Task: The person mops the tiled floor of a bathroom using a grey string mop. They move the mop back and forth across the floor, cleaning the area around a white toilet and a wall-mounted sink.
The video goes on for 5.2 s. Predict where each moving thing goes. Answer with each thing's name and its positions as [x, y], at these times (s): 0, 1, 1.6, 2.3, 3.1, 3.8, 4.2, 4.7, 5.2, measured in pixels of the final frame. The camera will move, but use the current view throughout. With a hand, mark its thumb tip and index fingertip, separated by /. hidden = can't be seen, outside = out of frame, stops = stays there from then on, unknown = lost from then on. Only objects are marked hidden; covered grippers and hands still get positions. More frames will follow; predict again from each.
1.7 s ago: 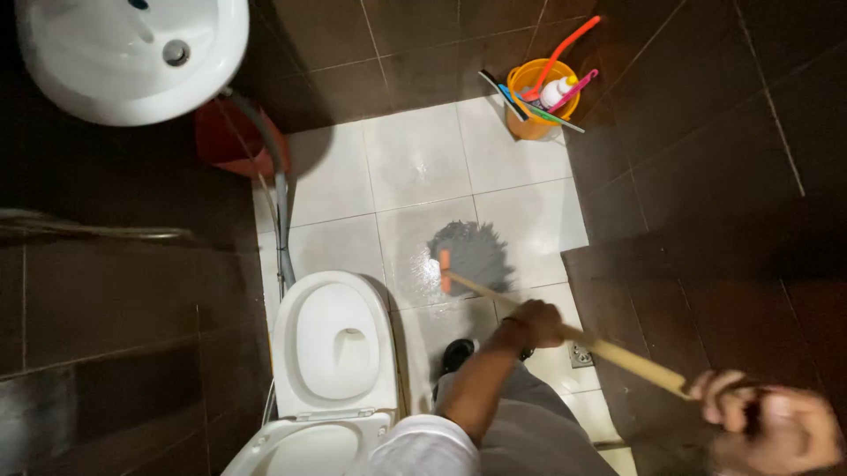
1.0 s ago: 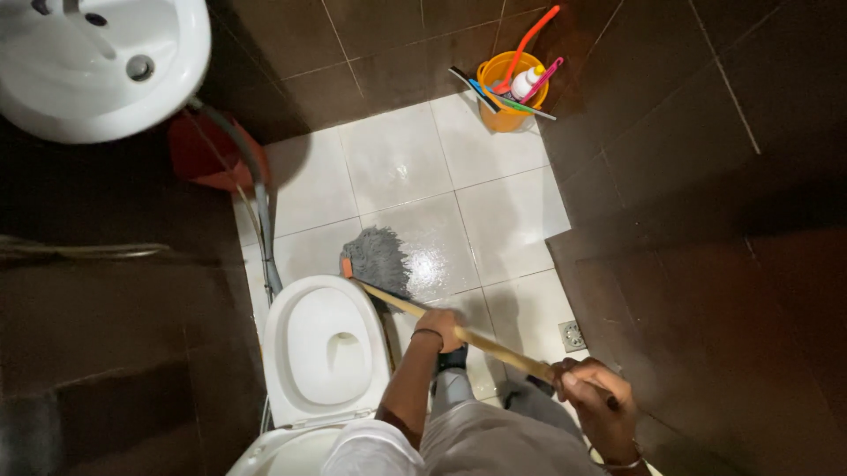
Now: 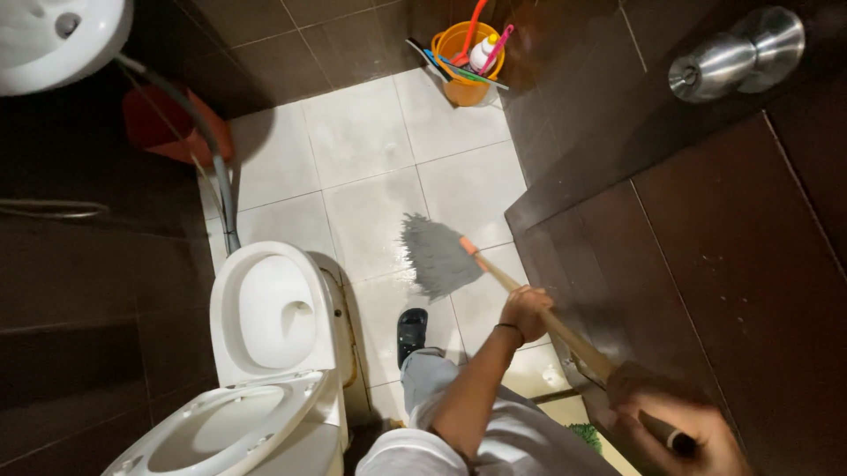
grey string mop with wooden handle: [503, 278] [409, 167] [301, 144] [265, 179] [335, 120] [428, 36] [440, 39] [434, 116] [398, 60]
left hand: [549, 310]/[546, 316] [461, 230]/[453, 228] [366, 177]/[362, 187] [329, 211]/[331, 198] [409, 141]/[411, 140] [498, 90]/[499, 84] [492, 116]/[486, 112] [467, 112]/[468, 118] [417, 82]/[416, 84]
right hand: [607, 423]/[614, 438] [417, 301]/[437, 330] [354, 225]/[375, 249] [392, 185]/[393, 203] [449, 5]/[450, 26] [514, 28]/[514, 33] [436, 56]/[434, 68] [664, 134]/[661, 135] [627, 123]/[631, 124]

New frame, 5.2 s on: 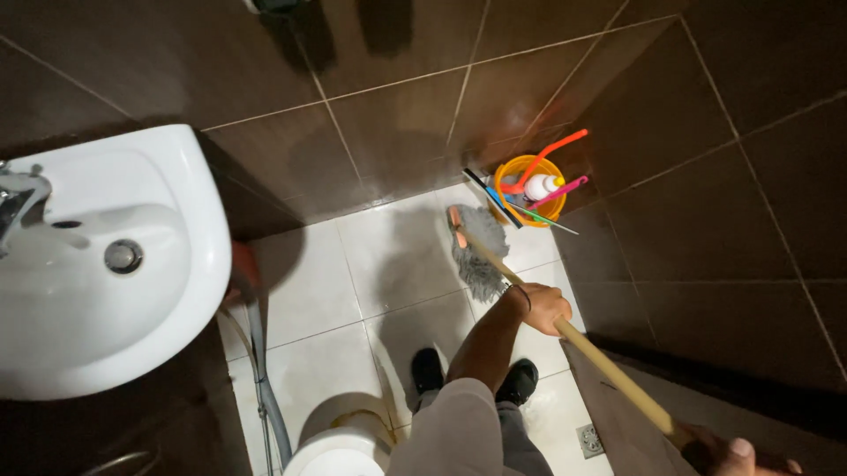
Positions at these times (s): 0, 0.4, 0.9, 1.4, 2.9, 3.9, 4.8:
grey string mop with wooden handle: [508, 274] [472, 274] [392, 288] [368, 349] [418, 366] [457, 328] [348, 384]
left hand: [564, 337]/[554, 328] [529, 316]/[519, 309] [451, 322]/[451, 312] [440, 339]/[435, 340] [486, 336]/[484, 343] [510, 364]/[507, 356] [421, 372]/[417, 372]
right hand: [841, 422]/[846, 425] [718, 385]/[729, 400] [576, 363]/[585, 391] [531, 374]/[551, 395] [577, 422]/[622, 434] [692, 323]/[680, 316] [498, 446]/[521, 471]

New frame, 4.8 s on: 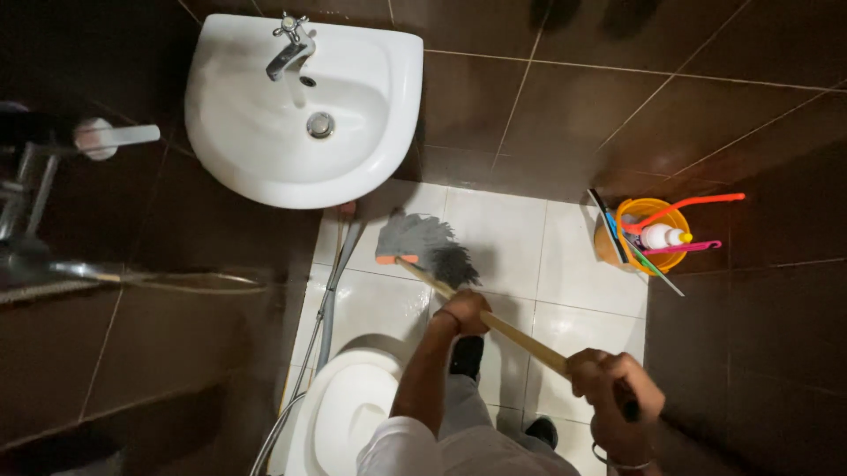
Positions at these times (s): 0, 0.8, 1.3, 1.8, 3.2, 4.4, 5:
grey string mop with wooden handle: [443, 288] [583, 475] outside [615, 339] [465, 348] [724, 428] [699, 437]
left hand: [485, 325]/[480, 324] [614, 443]/[615, 442] outside [629, 370]/[629, 369] [490, 349]/[492, 350] [737, 473]/[717, 470] outside
right hand: [586, 371]/[601, 396] outside unknown

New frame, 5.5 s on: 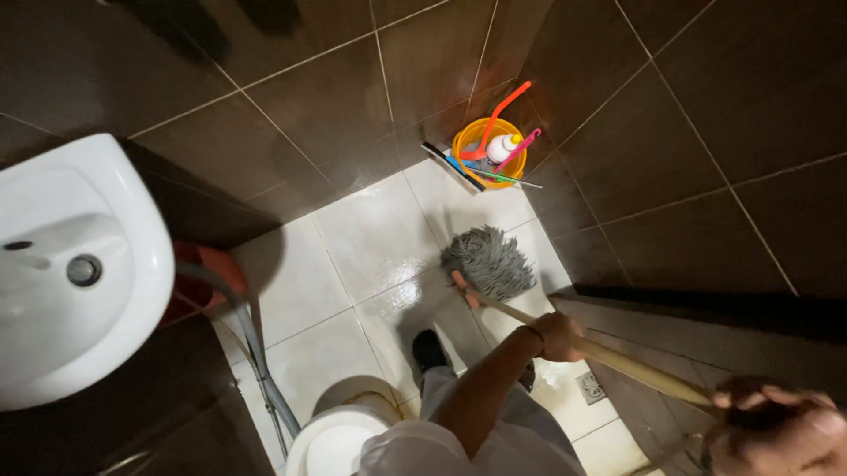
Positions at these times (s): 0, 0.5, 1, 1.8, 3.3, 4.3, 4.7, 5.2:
grey string mop with wooden handle: [523, 317] [415, 344] [334, 415] outside [578, 452] outside outside [441, 468]
left hand: [581, 354]/[572, 346] [475, 356]/[466, 352] [396, 397]/[395, 384] [493, 420]/[492, 421] [607, 460]/[595, 461] outside outside/[496, 473] [482, 454]/[478, 440]
right hand: [817, 407]/[777, 405] [642, 348]/[610, 344] [472, 388]/[481, 413] outside outside outside outside outside

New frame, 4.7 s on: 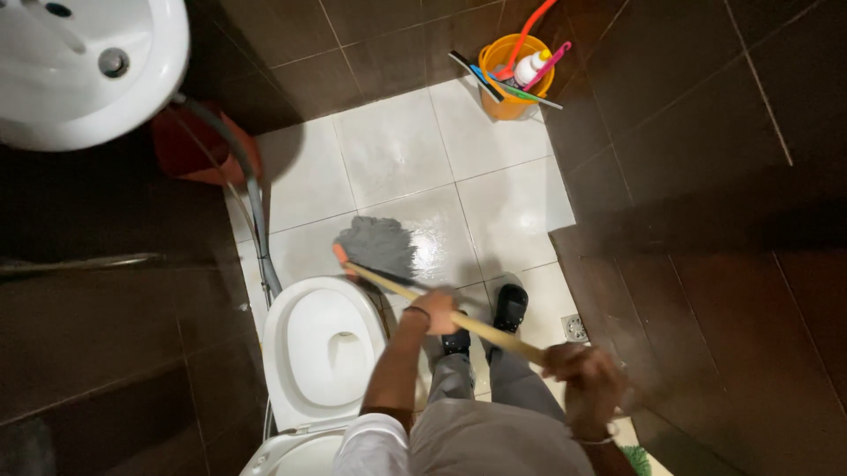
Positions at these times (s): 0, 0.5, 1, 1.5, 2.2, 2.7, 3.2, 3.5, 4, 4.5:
grey string mop with wooden handle: [404, 292] [410, 274] [550, 230] [599, 177] [487, 65] [376, 55] [279, 78] [281, 105] [323, 148] [266, 118]
left hand: [450, 323]/[462, 313] [453, 300]/[452, 292] [587, 264]/[581, 260] [640, 212]/[626, 215] [531, 120]/[523, 124] [442, 107]/[445, 106] [346, 115]/[347, 117] [348, 129]/[345, 130] [387, 137]/[391, 149] [331, 132]/[336, 134]
right hand: [588, 363]/[568, 378] [571, 299]/[560, 307] [759, 233]/[750, 250] [755, 192]/[755, 202] [541, 124]/[546, 116] [424, 25]/[442, 27] [341, 66]/[357, 70] [339, 33]/[341, 32] outside [288, 98]/[298, 88]

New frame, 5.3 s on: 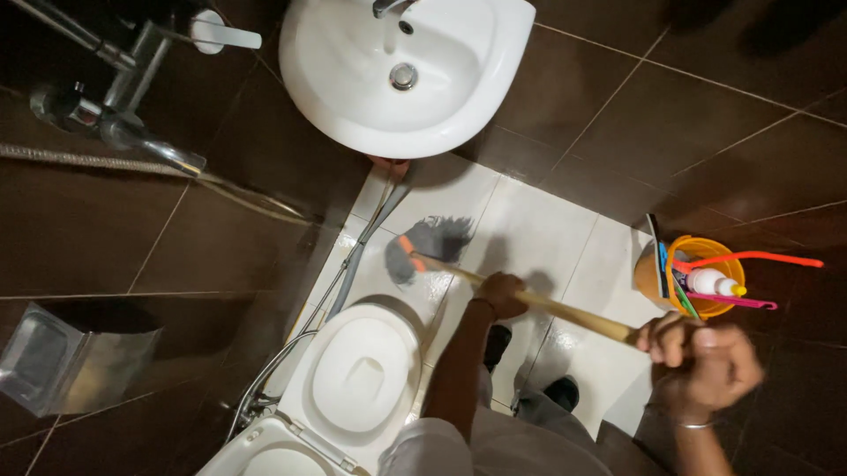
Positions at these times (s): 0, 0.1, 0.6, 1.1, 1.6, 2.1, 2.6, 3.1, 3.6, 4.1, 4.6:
grey string mop with wooden handle: [472, 279] [459, 289] [446, 338] [574, 354] [721, 394] [784, 463] [686, 391] [680, 295] [615, 263] [539, 258] [600, 261]
left hand: [523, 306]/[516, 300] [505, 317]/[503, 307] [479, 361]/[481, 347] [611, 381]/[599, 377] [730, 441]/[720, 432] outside [706, 470]/[702, 456] [651, 351]/[651, 344] [610, 316]/[611, 312] [545, 287]/[546, 293] [594, 271]/[592, 285]
right hand: [698, 337]/[695, 354] [670, 348]/[670, 365] [628, 398]/[634, 426] outside outside outside outside outside [751, 438]/[766, 458] [697, 385]/[694, 396] [769, 388]/[781, 402]

